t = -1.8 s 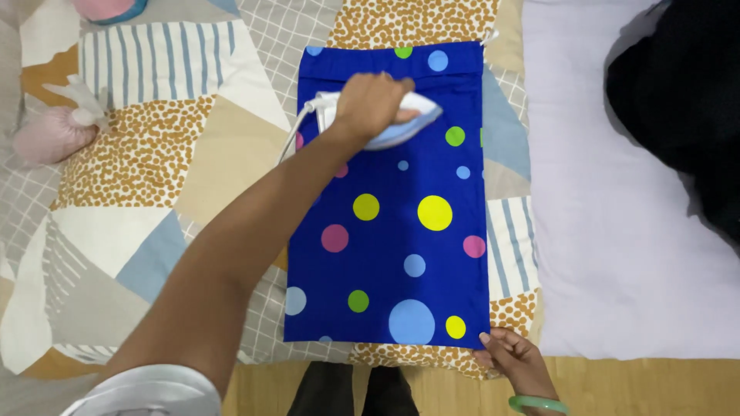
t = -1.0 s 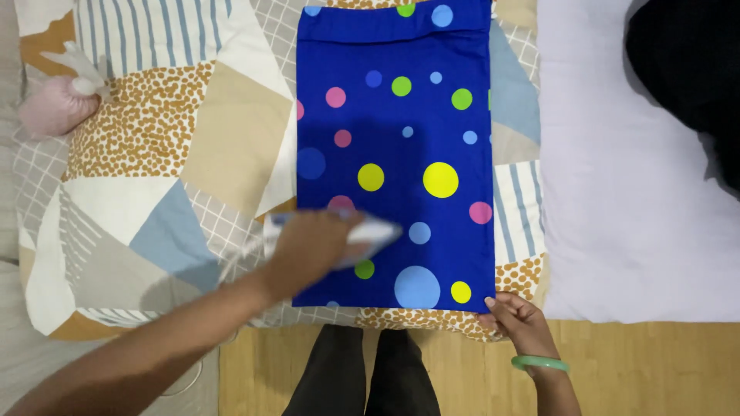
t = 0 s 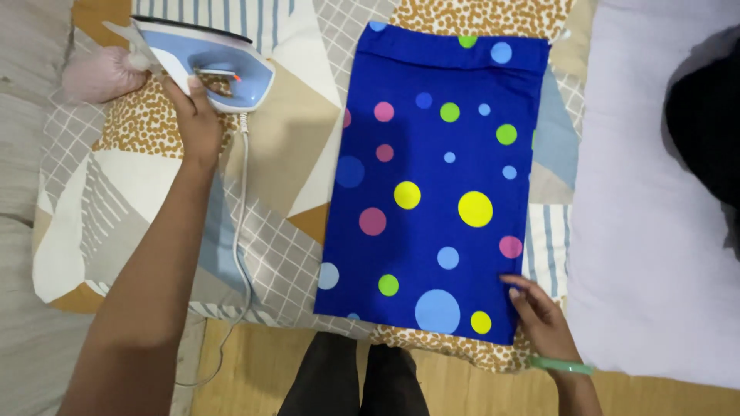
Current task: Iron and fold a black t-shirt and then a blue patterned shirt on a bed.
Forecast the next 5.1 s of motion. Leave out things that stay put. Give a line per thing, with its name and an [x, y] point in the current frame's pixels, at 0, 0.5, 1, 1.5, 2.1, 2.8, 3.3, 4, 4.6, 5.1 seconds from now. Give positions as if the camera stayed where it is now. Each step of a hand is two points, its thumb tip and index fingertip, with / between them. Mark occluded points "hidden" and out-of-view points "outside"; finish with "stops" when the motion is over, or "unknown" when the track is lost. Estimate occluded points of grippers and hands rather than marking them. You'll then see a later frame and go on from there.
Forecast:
blue and white iron: [208, 69] [223, 62] [223, 62] [223, 62] [223, 62] [223, 62] [326, 71] [314, 164] [461, 173] [458, 176]
blue polka-dot cloth: [430, 183] [445, 188] [449, 142] [450, 98] [448, 100] [436, 176] stops
left hand: [197, 79]/[183, 66] [347, 329]/[373, 283] [348, 157]/[350, 159] [362, 52]/[349, 45] [349, 168]/[342, 128] [264, 152]/[225, 132] [334, 97]/[305, 67] [335, 151]/[313, 142] [488, 186]/[478, 162] [481, 202]/[479, 171]
right hand: [512, 294]/[501, 282] [503, 367]/[497, 326] [588, 221]/[577, 211] [554, 104]/[564, 90] [534, 180]/[551, 157] [518, 221]/[545, 200] [524, 163]/[538, 159] [504, 227]/[514, 185] [493, 259]/[523, 239] [512, 244]/[535, 227]

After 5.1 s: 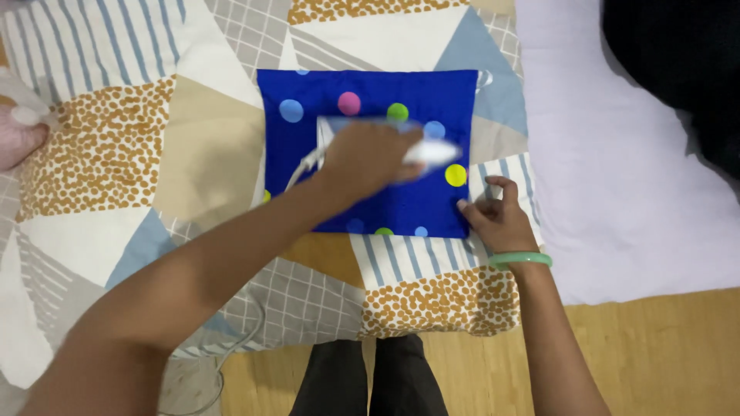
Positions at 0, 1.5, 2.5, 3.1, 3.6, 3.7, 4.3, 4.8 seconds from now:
blue and white iron: [387, 150] [113, 41] stops
blue polka-dot cloth: [367, 154] [379, 126] [397, 137] [394, 133] [408, 130] [402, 132] stops
left hand: [421, 171]/[413, 140] [353, 100]/outside [302, 225]/[331, 198] [361, 148]/[362, 133] [351, 71]/[349, 54] [342, 70]/[341, 55] [329, 178]/[332, 151] [310, 168]/[360, 160]
right hand: [468, 206]/[488, 183] [419, 81]/[423, 71] [469, 245]/[450, 230] [396, 136]/[390, 117] [348, 205]/[345, 186] [348, 214]/[341, 191] [407, 186]/[391, 167] [490, 186]/[454, 165]

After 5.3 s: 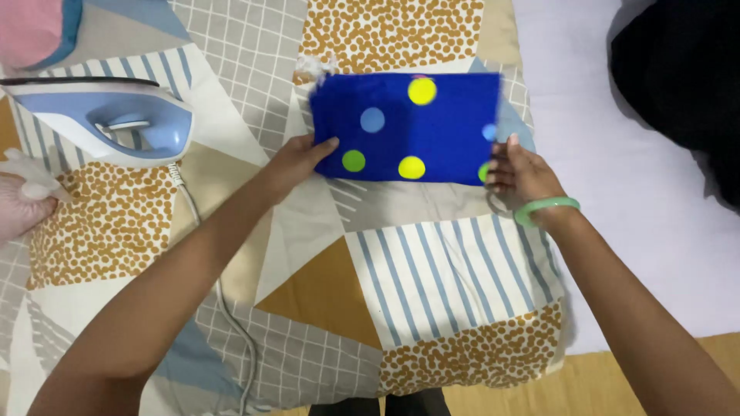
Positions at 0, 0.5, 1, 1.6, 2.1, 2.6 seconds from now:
blue polka-dot cloth: [406, 127] [411, 127] [416, 123] [400, 123] [403, 118] outside
left hand: [336, 150]/[348, 150] [347, 123]/[338, 126] [394, 122]/[381, 84] [347, 111]/[323, 99] [346, 109]/[343, 104] outside
right hand: [503, 152]/[484, 167] [488, 147]/[488, 149] [447, 139]/[462, 113] [464, 124]/[489, 112] [467, 120]/[463, 119] outside

